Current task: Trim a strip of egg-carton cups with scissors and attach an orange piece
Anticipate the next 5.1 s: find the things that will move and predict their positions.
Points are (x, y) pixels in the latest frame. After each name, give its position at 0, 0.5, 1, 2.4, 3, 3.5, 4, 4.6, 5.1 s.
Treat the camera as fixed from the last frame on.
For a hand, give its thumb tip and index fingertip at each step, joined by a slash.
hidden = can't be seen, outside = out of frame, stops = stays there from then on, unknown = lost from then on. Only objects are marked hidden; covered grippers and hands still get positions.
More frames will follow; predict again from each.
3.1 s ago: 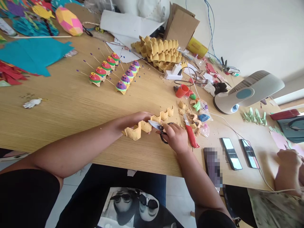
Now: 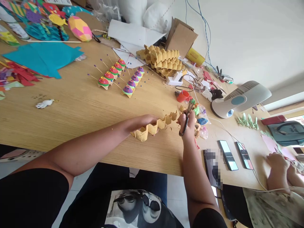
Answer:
yellow egg-carton strip: (157, 126) (157, 125) (156, 124) (166, 119) (163, 108) (163, 107) (162, 107) (158, 102) (157, 100)
black-handled scissors: (187, 115) (177, 118) (181, 119) (176, 120) (171, 121) (168, 118) (169, 117) (170, 121) (166, 120)
right hand: (181, 114)/(183, 112) (170, 117)/(177, 115) (175, 117)/(179, 114) (166, 121)/(170, 116) (165, 123)/(168, 116) (167, 120)/(167, 116) (167, 120)/(169, 117) (165, 121)/(168, 117) (165, 121)/(165, 118)

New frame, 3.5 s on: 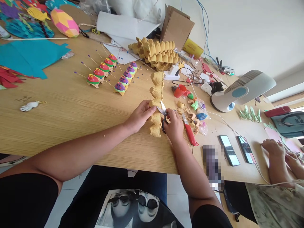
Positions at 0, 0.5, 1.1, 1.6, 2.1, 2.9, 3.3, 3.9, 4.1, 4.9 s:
yellow egg-carton strip: (156, 103) (156, 104) (151, 98) (149, 95) (158, 101) (162, 113) (155, 122) (148, 120) (144, 122) (141, 117)
black-handled scissors: (164, 115) (166, 114) (166, 118) (163, 117) (173, 115) (175, 115) (169, 120) (168, 118) (171, 119) (173, 121)
left hand: (158, 107)/(155, 106) (158, 106)/(154, 105) (152, 99)/(149, 100) (150, 98)/(147, 100) (157, 108)/(156, 101) (162, 119)/(160, 109) (158, 111)/(162, 109) (150, 101)/(156, 106) (150, 102)/(154, 107) (152, 100)/(156, 102)
right hand: (163, 117)/(163, 113) (163, 116)/(165, 114) (161, 118)/(164, 114) (161, 118)/(161, 115) (166, 113)/(170, 113) (168, 113)/(168, 112) (161, 117)/(159, 120) (160, 118)/(162, 116) (164, 119)/(163, 120) (169, 120)/(166, 126)

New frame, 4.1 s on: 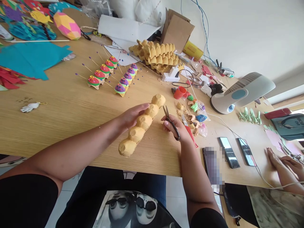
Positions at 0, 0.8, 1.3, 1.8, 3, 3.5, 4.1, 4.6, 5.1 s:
yellow egg-carton strip: (143, 124) (140, 119) (147, 124) (153, 121) (152, 107) (150, 108) (149, 105) (148, 101) (148, 102)
black-handled scissors: (170, 121) (172, 123) (174, 131) (178, 129) (183, 122) (182, 123) (169, 146) (165, 142) (165, 141)
left hand: (149, 103)/(154, 109) (151, 102)/(156, 103) (154, 107)/(159, 107) (152, 107)/(163, 111) (149, 112)/(156, 97) (154, 108)/(157, 101) (153, 108)/(158, 99) (152, 107)/(157, 103) (151, 106)/(157, 102)
right hand: (163, 121)/(162, 121) (168, 122)/(165, 127) (173, 127)/(167, 132) (181, 122)/(171, 126) (176, 118)/(179, 121) (174, 119)/(177, 121) (169, 144)/(162, 149) (162, 139)/(159, 149) (160, 137)/(160, 147)

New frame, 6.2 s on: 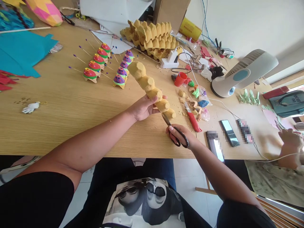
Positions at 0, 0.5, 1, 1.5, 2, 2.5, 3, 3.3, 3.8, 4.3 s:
right hand: (168, 126)/(168, 134) (166, 125)/(168, 134) (165, 125)/(170, 135) (163, 126)/(172, 134) (162, 126)/(172, 134) (171, 125)/(170, 134) (169, 127)/(171, 136) (169, 127)/(172, 137) (168, 127)/(173, 137) (164, 130)/(174, 135)

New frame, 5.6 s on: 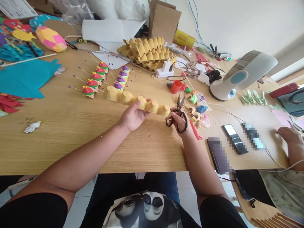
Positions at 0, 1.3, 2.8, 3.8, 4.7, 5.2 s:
yellow egg-carton strip: (139, 103) (144, 109) (136, 99) stops
black-handled scissors: (179, 113) (173, 117) stops
left hand: (142, 99)/(144, 98) (139, 97)/(151, 97) (143, 105)/(141, 94) (145, 105)/(141, 95) (143, 105)/(141, 91) (142, 104)/(139, 88)
right hand: (171, 112)/(171, 110) (170, 117)/(163, 116) (167, 116)/(163, 118) (167, 116)/(164, 119) (162, 117)/(164, 115) (163, 115)/(166, 116)

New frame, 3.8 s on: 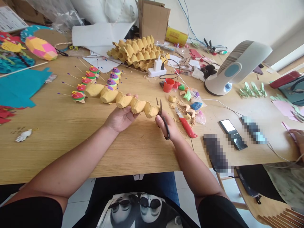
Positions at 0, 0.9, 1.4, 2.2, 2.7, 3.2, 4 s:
left hand: (133, 106)/(128, 96) (132, 106)/(128, 92) (131, 105)/(126, 89) (131, 103)/(128, 89) (131, 103)/(128, 90) (131, 102)/(128, 91) (134, 105)/(132, 95)
right hand: (155, 115)/(154, 119) (152, 117)/(156, 114) (153, 115)/(158, 116) (150, 120)/(158, 115) (155, 113)/(159, 116) (158, 114)/(154, 121) (159, 111)/(155, 119)

